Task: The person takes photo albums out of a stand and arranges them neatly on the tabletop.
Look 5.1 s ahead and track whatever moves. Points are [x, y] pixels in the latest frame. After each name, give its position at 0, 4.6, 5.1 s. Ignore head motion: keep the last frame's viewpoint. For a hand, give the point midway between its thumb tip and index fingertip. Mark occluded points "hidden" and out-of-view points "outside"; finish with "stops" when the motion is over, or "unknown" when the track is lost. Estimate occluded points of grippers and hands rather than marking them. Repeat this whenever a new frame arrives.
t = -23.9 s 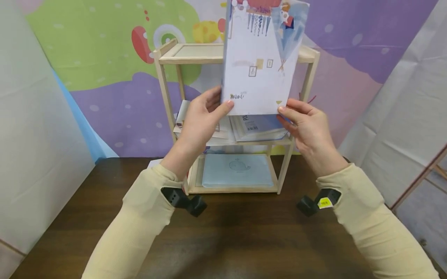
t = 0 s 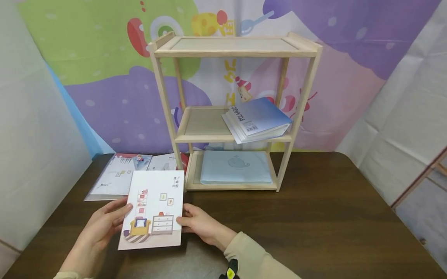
white photo album with yellow armchair illustration: [154, 208] [95, 228] [93, 228]
right hand: [175, 211] [121, 232] [125, 227]

